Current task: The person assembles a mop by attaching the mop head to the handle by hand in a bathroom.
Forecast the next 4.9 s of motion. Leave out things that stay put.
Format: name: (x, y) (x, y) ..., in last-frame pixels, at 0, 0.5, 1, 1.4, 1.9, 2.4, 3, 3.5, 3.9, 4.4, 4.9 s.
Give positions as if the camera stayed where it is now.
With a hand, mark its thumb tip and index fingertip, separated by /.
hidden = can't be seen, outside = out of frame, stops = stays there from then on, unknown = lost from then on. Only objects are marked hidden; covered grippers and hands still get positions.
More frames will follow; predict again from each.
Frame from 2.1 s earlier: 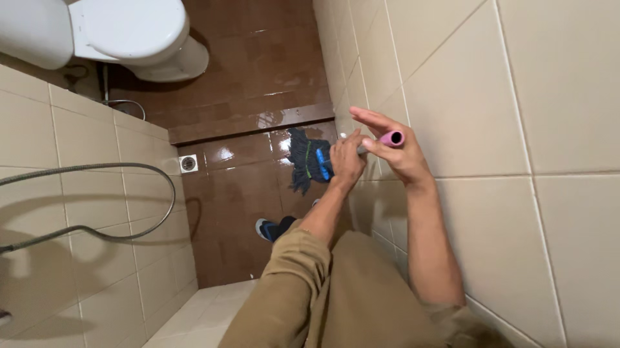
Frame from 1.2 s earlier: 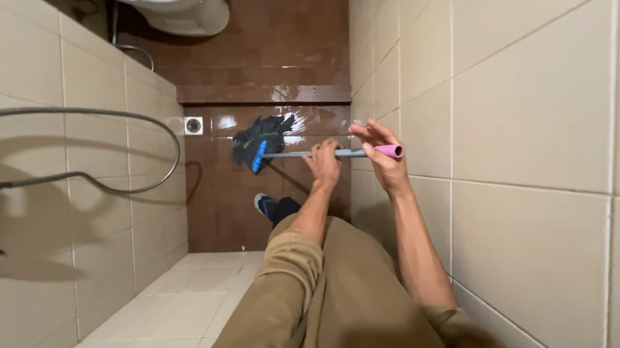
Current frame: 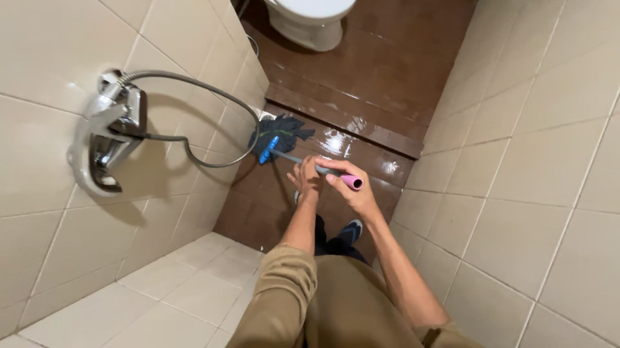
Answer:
string mop with grey handle and pink tip: (296, 160) (276, 145) (276, 139) (294, 144) (331, 155) (383, 166) (453, 204) (473, 218) (456, 212) (452, 214) (438, 223)
left hand: (317, 169)/(317, 157) (307, 155)/(301, 142) (304, 143)/(304, 135) (319, 149)/(316, 140) (355, 158)/(356, 148) (404, 170)/(410, 163) (466, 214)/(471, 206) (482, 224)/(478, 218) (472, 218)/(466, 218) (469, 223)/(480, 210) (458, 223)/(468, 222)
right hand: (329, 178)/(323, 165) (299, 146)/(296, 125) (303, 129)/(313, 88) (333, 141)/(337, 101) (399, 157)/(405, 116) (464, 170)/(479, 141) (534, 233)/(563, 197) (535, 229)/(556, 213) (522, 226)/(541, 211) (526, 234)/(552, 207) (543, 236)/(572, 208)

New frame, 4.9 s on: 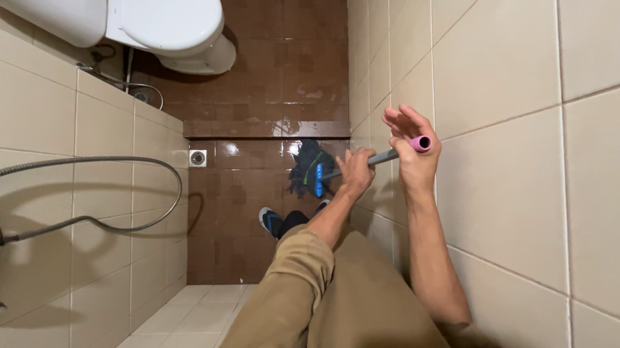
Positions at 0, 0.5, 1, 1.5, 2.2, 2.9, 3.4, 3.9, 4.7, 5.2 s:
string mop with grey handle and pink tip: (338, 174) (292, 179) (250, 182) (216, 174) (173, 186) (171, 195) (185, 202) (214, 205) (297, 210) (350, 214)
left hand: (368, 165)/(375, 160) (324, 177)/(327, 160) (283, 179)/(284, 165) (254, 176)/(256, 164) (220, 181)/(220, 166) (217, 182)/(219, 169) (231, 189)/(230, 179) (261, 183)/(260, 176) (341, 188)/(342, 184) (392, 203)/(387, 202)
right hand: (396, 140)/(403, 106) (352, 151)/(360, 112) (290, 156)/(288, 116) (247, 145)/(246, 108) (191, 154)/(183, 122) (183, 161)/(172, 125) (205, 177)/(195, 136) (254, 186)/(243, 137) (343, 228)/(328, 173) (380, 235)/(378, 199)

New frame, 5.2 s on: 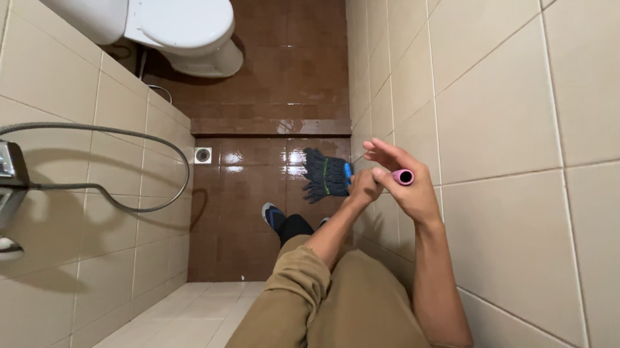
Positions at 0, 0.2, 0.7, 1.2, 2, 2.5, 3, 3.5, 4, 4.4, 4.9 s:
string mop with grey handle and pink tip: (349, 175) (350, 176) (351, 178) (351, 175) (323, 178) (264, 176) (214, 182) (188, 185) (172, 190) (168, 192) (154, 198)
left hand: (387, 174)/(383, 176) (387, 183)/(380, 174) (388, 185)/(385, 176) (378, 182)/(378, 175) (352, 184)/(361, 167) (296, 178)/(299, 163) (249, 186)/(250, 173) (224, 185)/(227, 176) (226, 178)/(222, 181) (220, 182)/(215, 177) (206, 183)/(202, 178)
right hand: (375, 171)/(373, 140) (382, 166)/(392, 134) (392, 166)/(400, 136) (393, 164)/(399, 139) (380, 156)/(389, 131) (310, 149)/(312, 123) (241, 157)/(236, 138) (209, 160)/(208, 141) (198, 164)/(198, 145) (183, 166)/(179, 148) (158, 170)/(160, 136)

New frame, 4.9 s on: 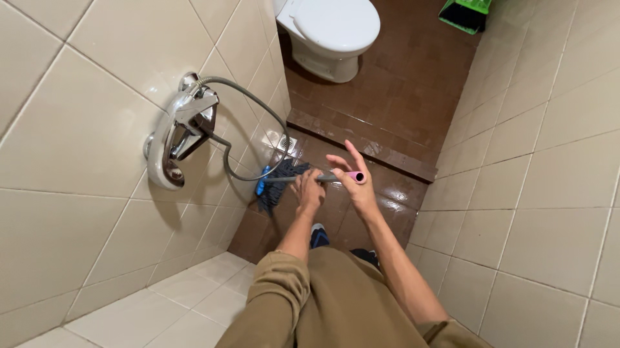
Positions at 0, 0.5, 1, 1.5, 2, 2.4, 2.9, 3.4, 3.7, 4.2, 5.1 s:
string mop with grey handle and pink tip: (293, 179) (295, 183) (309, 192) (328, 207) (376, 216) (414, 232) (443, 253) (438, 251) (432, 249) (436, 247) (382, 223)
left hand: (325, 181)/(322, 175) (325, 186)/(323, 179) (338, 196)/(335, 188) (351, 205)/(349, 193) (391, 215)/(389, 201) (423, 231)/(423, 217) (458, 254)/(454, 241) (452, 246)/(462, 240) (452, 248)/(451, 240) (444, 255)/(459, 246) (396, 234)/(408, 218)
right hand: (336, 172)/(347, 142) (341, 179)/(353, 150) (362, 193)/(368, 167) (406, 212)/(408, 171) (467, 243)/(467, 193) (519, 270)/(529, 217) (551, 303)/(566, 252) (582, 275)/(583, 252) (549, 267)/(561, 248) (538, 275)/(557, 248) (469, 246)/(484, 217)

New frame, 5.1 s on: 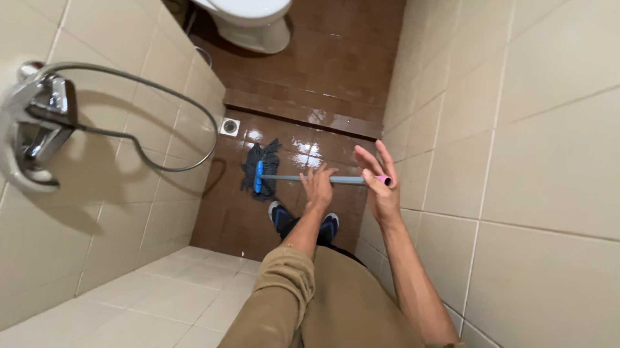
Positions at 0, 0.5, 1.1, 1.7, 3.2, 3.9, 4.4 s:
string mop with grey handle and pink tip: (299, 178) (264, 167) (230, 157) (207, 149) (226, 163) (268, 162) (300, 162)
left hand: (328, 187)/(337, 169) (293, 168)/(300, 153) (268, 161)/(272, 146) (246, 139)/(249, 127) (262, 157)/(261, 146) (307, 156)/(305, 141) (338, 147)/(338, 140)
right hand: (365, 173)/(378, 142) (314, 147)/(323, 114) (265, 123)/(272, 92) (216, 100)/(216, 68) (249, 136)/(244, 111) (310, 134)/(313, 95) (358, 136)/(370, 91)

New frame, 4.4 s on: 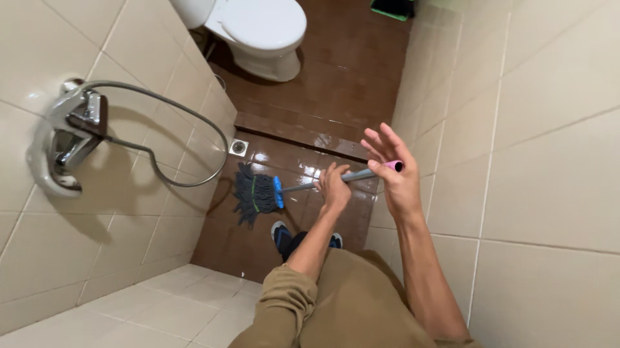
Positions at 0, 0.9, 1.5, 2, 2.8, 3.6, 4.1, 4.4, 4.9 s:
string mop with grey handle and pink tip: (313, 186) (384, 203) (376, 197) (376, 198) (350, 198) (266, 182) (233, 175) (222, 171) (220, 174)
left hand: (348, 173)/(347, 167) (413, 193)/(424, 186) (405, 199)/(406, 188) (402, 202)/(411, 194) (375, 205)/(383, 188) (299, 189)/(302, 179) (273, 177)/(276, 166) (264, 172)/(265, 160) (261, 173)/(261, 163)
right hand: (371, 165)/(383, 125) (437, 179)/(447, 148) (432, 178)/(435, 160) (435, 191)/(439, 168) (422, 193)/(430, 165) (318, 165)/(319, 144) (269, 145)/(274, 118) (248, 138)/(255, 111) (244, 141)/(250, 111)

